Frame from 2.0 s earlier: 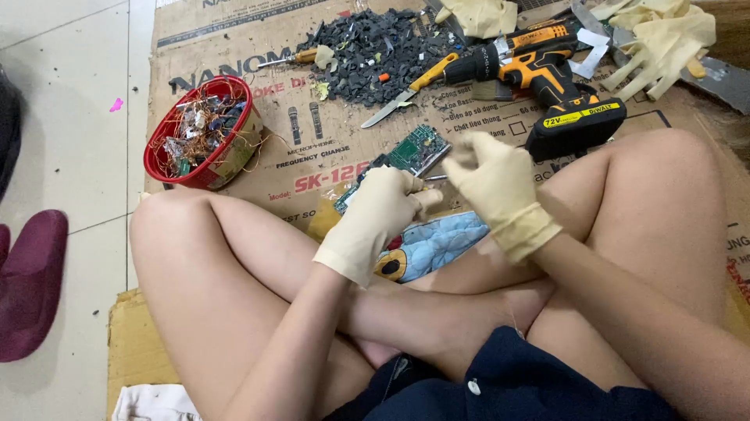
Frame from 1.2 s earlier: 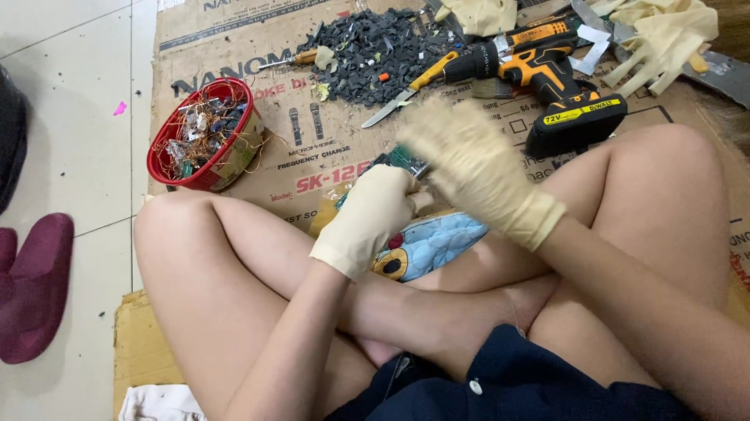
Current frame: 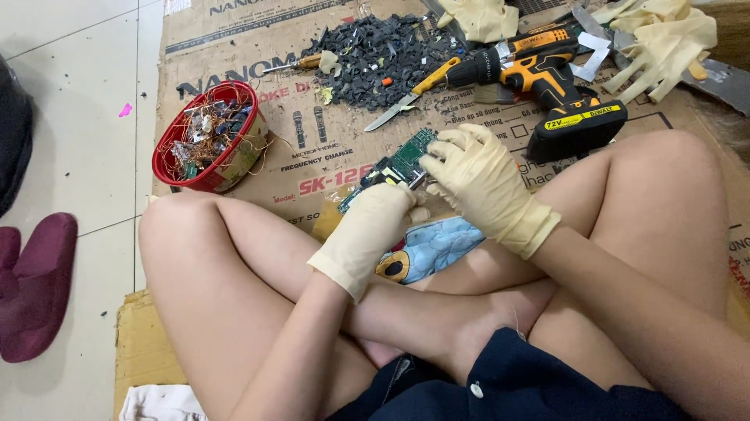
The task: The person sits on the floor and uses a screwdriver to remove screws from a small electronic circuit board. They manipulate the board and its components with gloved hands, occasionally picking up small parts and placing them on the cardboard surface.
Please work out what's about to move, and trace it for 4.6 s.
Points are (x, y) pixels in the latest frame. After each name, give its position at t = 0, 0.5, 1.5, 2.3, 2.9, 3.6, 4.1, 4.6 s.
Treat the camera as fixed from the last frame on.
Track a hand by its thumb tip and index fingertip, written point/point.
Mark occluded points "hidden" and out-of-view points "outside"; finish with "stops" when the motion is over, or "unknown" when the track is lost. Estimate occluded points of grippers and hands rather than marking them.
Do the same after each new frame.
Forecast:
small yellow coil wound with copper wire: (398, 202) (400, 201) (411, 172) (405, 184) (419, 178) (423, 197) hidden hidden
left hand: (429, 215)/(410, 215) (418, 215)/(404, 201) (425, 170)/(413, 161) (420, 189)/(412, 189) (434, 186)/(427, 180) (439, 208)/(429, 199) (441, 217)/(427, 224) (437, 214)/(424, 219)
right hand: (420, 191)/(417, 153) (475, 127)/(469, 86) (410, 197)/(407, 196) (423, 172)/(406, 160) (445, 165)/(441, 168) (453, 167)/(442, 184) (408, 208)/(418, 197) (454, 184)/(438, 137)

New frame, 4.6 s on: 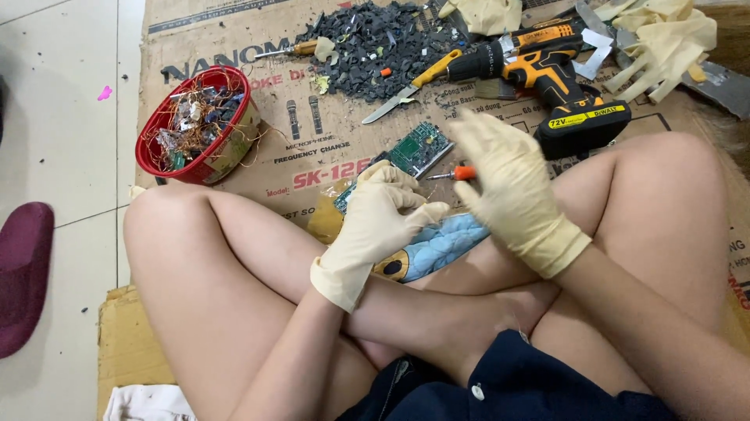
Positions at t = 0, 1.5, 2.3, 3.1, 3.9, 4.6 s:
small yellow coil wound with copper wire: hidden (395, 174) (438, 175) (422, 196) (426, 172) (438, 178)
left hand: (440, 209)/(426, 214) (407, 181)/(403, 178) (433, 171)/(440, 175) (429, 204)/(430, 206) (435, 180)/(429, 176) (450, 185)/(444, 177)
right hand: (459, 179)/(445, 129) (426, 189)/(405, 158) (412, 202)/(410, 195) (443, 205)/(446, 198) (437, 178)/(432, 161) (449, 177)/(441, 184)

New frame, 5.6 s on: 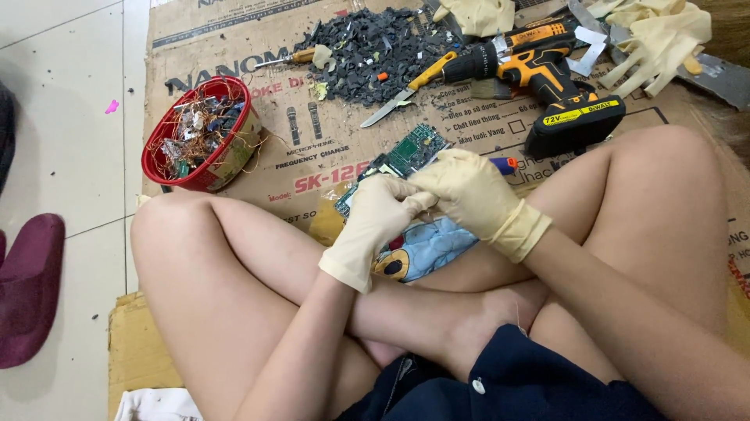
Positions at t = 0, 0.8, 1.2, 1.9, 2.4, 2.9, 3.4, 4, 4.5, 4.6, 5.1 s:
small yellow coil wound with copper wire: (415, 191) hidden hidden (395, 176) (406, 179) (423, 172) (409, 165) (426, 187) (406, 184) (407, 191) (425, 167)
left hand: (432, 201)/(433, 208) (432, 201)/(431, 196) (420, 200)/(412, 203) (405, 185)/(401, 178) (399, 167)/(402, 163) (421, 170)/(429, 167) (406, 166)/(409, 157) (443, 192)/(436, 182) (423, 186)/(413, 188) (422, 197)/(412, 198) (425, 166)/(422, 169)
right hand: (419, 186)/(402, 175) (541, 146)/(525, 137) (441, 179)/(421, 132) (477, 137)/(530, 56) (421, 181)/(412, 178) (414, 205)/(410, 194) (428, 165)/(422, 131) (426, 196)/(439, 190) (420, 184)/(427, 183) (425, 199)/(412, 183) (443, 166)/(442, 171)

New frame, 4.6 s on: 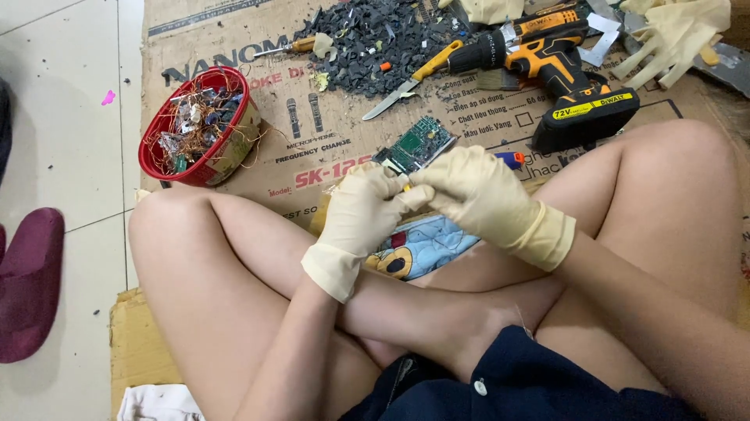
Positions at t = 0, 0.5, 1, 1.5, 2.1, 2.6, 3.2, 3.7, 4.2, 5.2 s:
small yellow coil wound with copper wire: (407, 187) (426, 162) (407, 187) (413, 189) hidden hidden hidden hidden hidden (388, 156)
left hand: (422, 193)/(413, 194) (425, 161)/(422, 164) (420, 196)/(409, 198) (432, 197)/(420, 200) (424, 193)/(417, 198) (424, 201)/(420, 212) (415, 213)/(415, 218) (412, 204)/(406, 215) (405, 197)/(400, 190) (381, 143)/(398, 147)
right hand: (426, 195)/(412, 179) (445, 161)/(443, 166) (421, 192)/(410, 177) (434, 176)/(412, 147) (446, 167)/(431, 116) (526, 123)/(505, 115) (448, 185)/(409, 127) (445, 184)/(435, 192) (560, 81)/(553, 96) (412, 175)/(414, 191)

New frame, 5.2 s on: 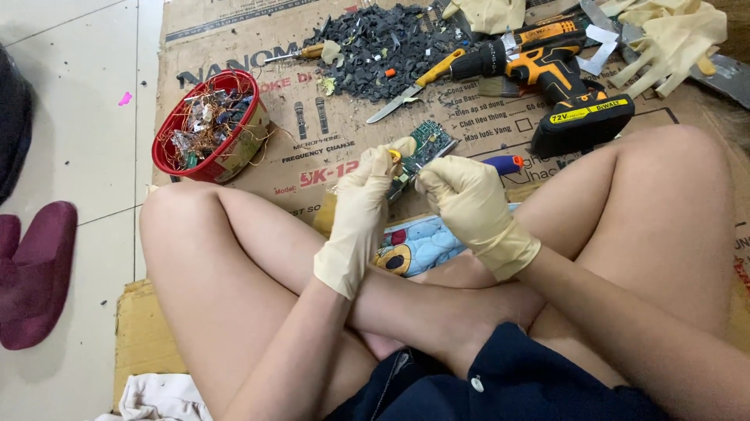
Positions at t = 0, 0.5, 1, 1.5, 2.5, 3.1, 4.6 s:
small yellow coil wound with copper wire: (395, 156) (431, 165) (420, 160) (426, 184) (417, 192) (428, 168) hidden
left hand: (388, 143)/(405, 147) (427, 168)/(433, 161) (421, 159)/(426, 160) (434, 192)/(433, 189) (422, 204)/(417, 203) (425, 171)/(426, 174) (446, 153)/(421, 196)
right hand: (417, 175)/(419, 190) (423, 188)/(416, 199) (423, 158)/(424, 150) (434, 188)/(444, 194) (430, 195)/(443, 199) (439, 164)/(434, 163) (448, 169)/(419, 147)

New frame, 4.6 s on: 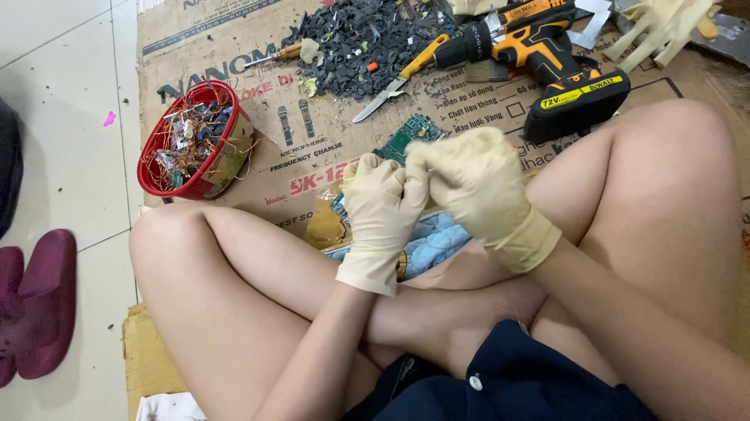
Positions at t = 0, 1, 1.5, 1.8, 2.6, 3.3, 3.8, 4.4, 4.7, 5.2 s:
small yellow coil wound with copper wire: hidden hidden hidden hidden hidden hidden (401, 191) (393, 184) (417, 184) (411, 188)
left hand: (425, 155)/(404, 201) (422, 170)/(400, 208) (417, 180)/(389, 210) (419, 176)/(413, 198) (399, 168)/(386, 201) (376, 160)/(377, 199) (390, 160)/(400, 205) (377, 160)/(399, 188) (413, 166)/(421, 194) (428, 196)/(408, 213)
right hand: (429, 171)/(395, 152) (436, 169)/(416, 174) (513, 112)/(496, 130) (430, 170)/(408, 109) (524, 87)/(577, 51) (395, 220)/(399, 240) (395, 225)/(399, 245) (399, 215)/(396, 233) (405, 214)/(406, 232) (417, 203)/(420, 201)

